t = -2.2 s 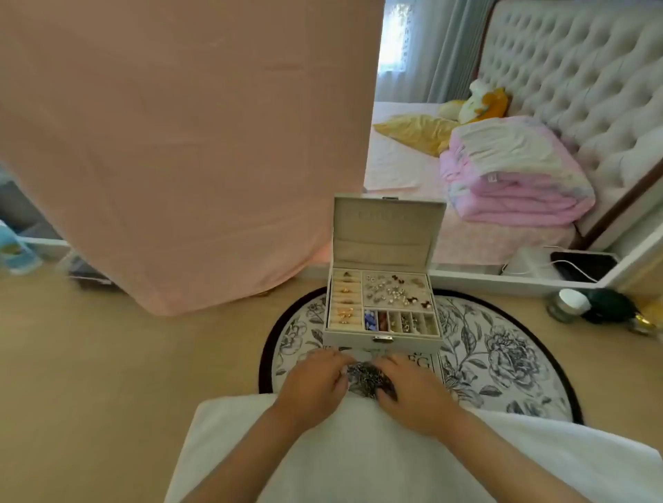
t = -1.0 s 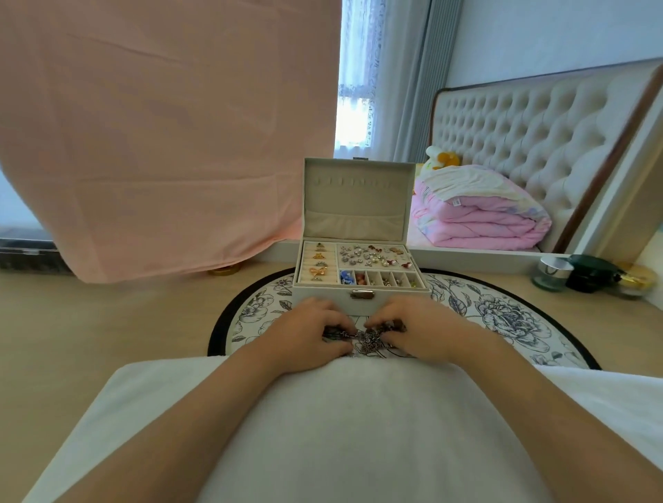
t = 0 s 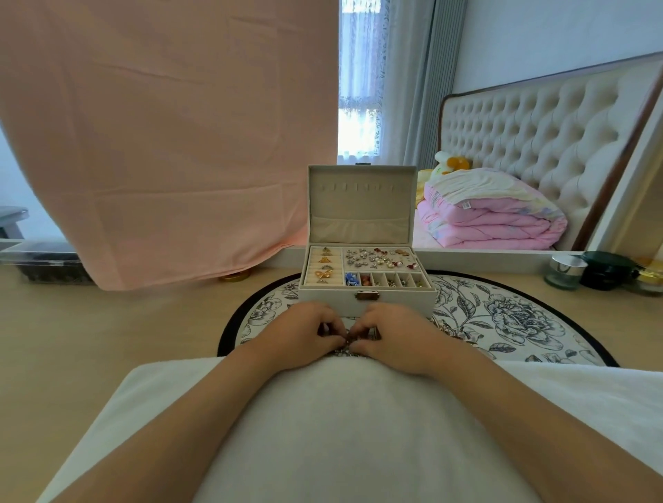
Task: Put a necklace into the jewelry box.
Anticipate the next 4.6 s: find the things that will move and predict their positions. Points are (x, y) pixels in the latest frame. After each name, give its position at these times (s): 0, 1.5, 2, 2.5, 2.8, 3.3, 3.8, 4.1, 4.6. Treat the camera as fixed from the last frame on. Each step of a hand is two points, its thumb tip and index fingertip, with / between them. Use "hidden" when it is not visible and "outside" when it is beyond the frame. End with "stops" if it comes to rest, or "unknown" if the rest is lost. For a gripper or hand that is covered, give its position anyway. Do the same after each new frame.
thin gold necklace: hidden (351, 327) (357, 328) (354, 328) (351, 315) (342, 301) (330, 322) hidden hidden
left hand: (345, 337)/(347, 336) (321, 317)/(336, 312) (341, 350)/(343, 350) (340, 318)/(343, 318) (336, 299)/(334, 304) (323, 296)/(327, 299) (300, 309)/(302, 309) (340, 343)/(340, 341) (317, 339)/(330, 338)
right hand: (347, 343)/(346, 336) (384, 316)/(383, 317) (375, 324)/(373, 324) (366, 319)/(364, 321) (370, 315)/(367, 319) (364, 308)/(362, 312) (356, 311)/(350, 308) (343, 346)/(334, 343) (343, 327)/(343, 326)

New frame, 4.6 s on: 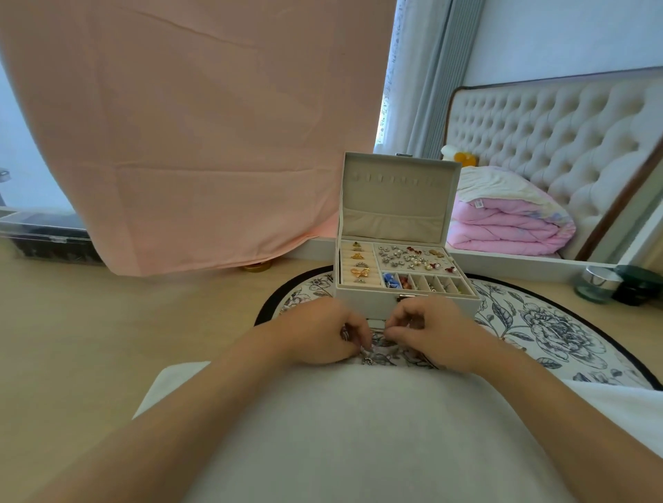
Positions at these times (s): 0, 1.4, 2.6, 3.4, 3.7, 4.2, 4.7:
thin gold necklace: hidden hidden (375, 322) (366, 338) (365, 329) (348, 326) (349, 332)
silver pendant necklace: (369, 357) (349, 388) (352, 383) stops
left hand: (359, 345)/(373, 345) (347, 386)/(338, 403) (343, 312)/(349, 321) (366, 329)/(368, 331) (348, 311)/(347, 324) (317, 300)/(317, 305) (344, 314)/(344, 319)
right hand: (387, 333)/(388, 333) (410, 358)/(402, 363) (404, 327)/(402, 330) (373, 335)/(369, 336) (384, 327)/(386, 332) (412, 330)/(414, 333) (396, 340)/(396, 340)

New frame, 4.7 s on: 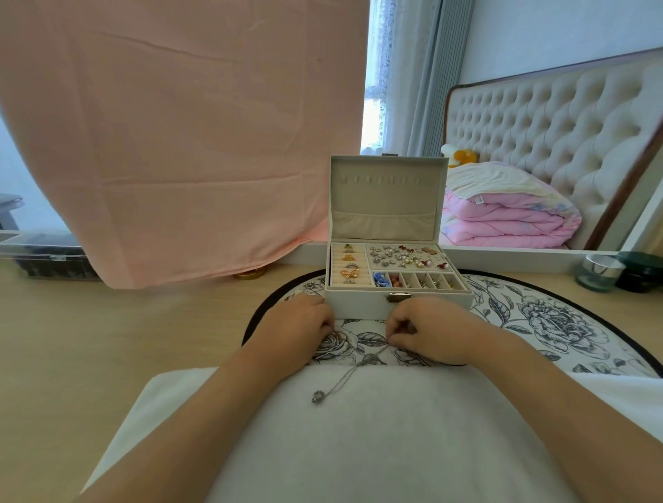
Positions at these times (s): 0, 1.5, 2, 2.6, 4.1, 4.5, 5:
thin gold necklace: (340, 333) (346, 324) (350, 321) (352, 329) (364, 270) (352, 178) (343, 175)
left hand: (334, 316)/(334, 320) (351, 308)/(354, 306) (331, 323)/(336, 323) (354, 310)/(349, 315) (368, 261)/(368, 266) (345, 169)/(344, 181) (340, 168)/(329, 187)
right hand: (387, 339)/(387, 339) (342, 322)/(344, 329) (360, 312)/(364, 331) (356, 323)/(355, 327) (360, 253)/(364, 273) (358, 172)/(360, 174) (350, 160)/(352, 166)

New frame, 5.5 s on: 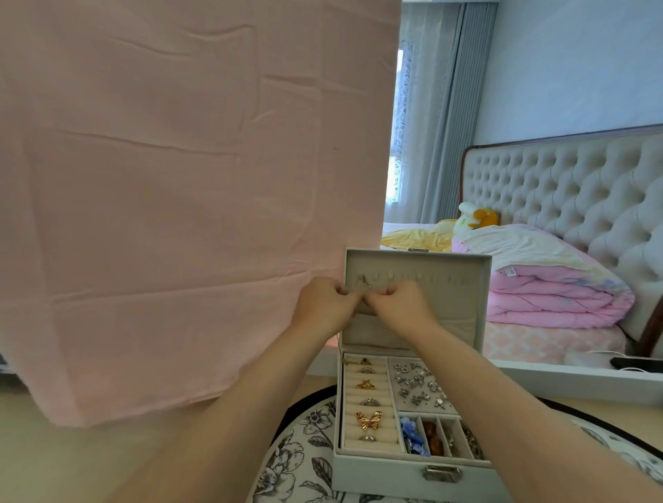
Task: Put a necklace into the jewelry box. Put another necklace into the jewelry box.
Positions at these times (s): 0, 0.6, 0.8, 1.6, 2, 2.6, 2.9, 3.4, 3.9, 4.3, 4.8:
left hand: (360, 292)/(351, 309) (355, 316)/(361, 305) (348, 327)/(357, 315) (359, 335)/(360, 314) (363, 348)/(368, 314) outside outside outside outside outside (308, 489)/outside
right hand: (365, 296)/(375, 310) (371, 347)/(379, 358) (365, 319)/(370, 333) (369, 313)/(364, 312) (379, 326)/(373, 310) outside outside outside outside outside (476, 448)/(458, 458)

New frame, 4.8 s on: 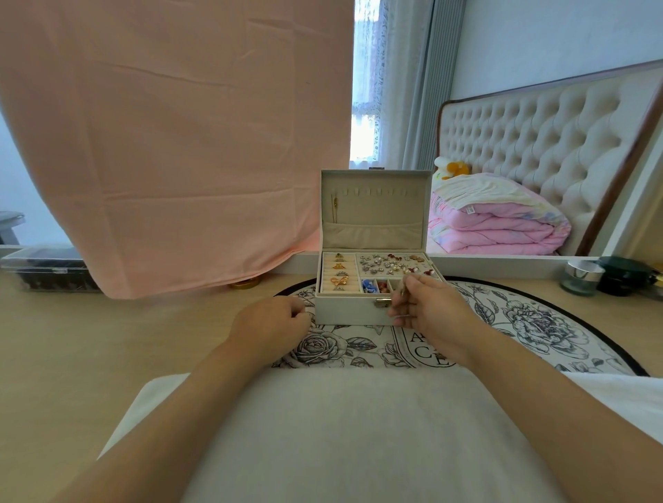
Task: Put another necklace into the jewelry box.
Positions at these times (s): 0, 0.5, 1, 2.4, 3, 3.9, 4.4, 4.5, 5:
silver pendant necklace: (357, 306) (358, 306) (373, 346) (357, 304) (356, 261) (345, 191) (344, 207) (344, 208) (340, 212)
left hand: (299, 311)/(291, 326) (299, 325)/(287, 329) (356, 331)/(359, 332) (341, 287)/(348, 297) (314, 212)/(315, 224) (335, 185)/(331, 201) (337, 203)/(333, 216) (339, 206)/(339, 218) (335, 213)/(342, 212)
right hand: (405, 279)/(393, 284) (421, 258)/(416, 258) (403, 342)/(395, 344) (364, 295)/(358, 306) (363, 238)/(365, 252) (353, 166)/(356, 172) (351, 194)/(357, 203) (351, 201)/(358, 213) (334, 231)/(331, 238)

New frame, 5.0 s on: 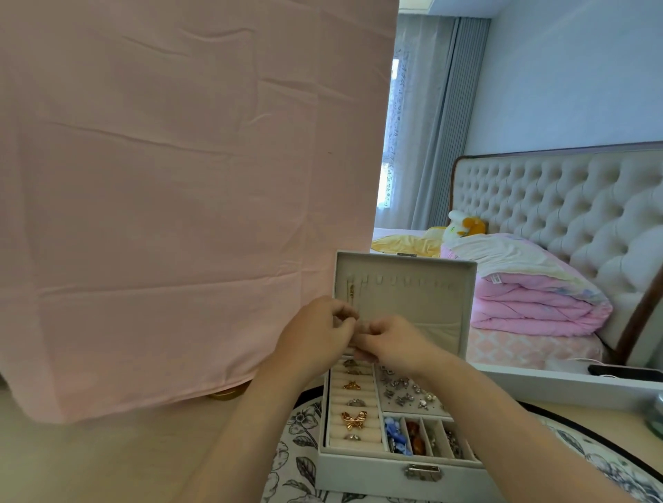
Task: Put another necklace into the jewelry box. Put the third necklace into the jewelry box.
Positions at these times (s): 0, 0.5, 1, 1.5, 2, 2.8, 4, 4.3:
silver pendant necklace: (360, 316) (383, 311) (362, 302) (363, 301) (368, 308) stops
left hand: (353, 314)/(361, 311) (353, 334)/(358, 310) (352, 335)/(355, 323) (355, 335)/(361, 307) (389, 452)/(403, 452) outside outside outside
right hand: (350, 337)/(346, 347) (370, 278)/(369, 289) (364, 311)/(362, 321) (372, 333)/(364, 313) (407, 489)/(392, 470) outside outside outside

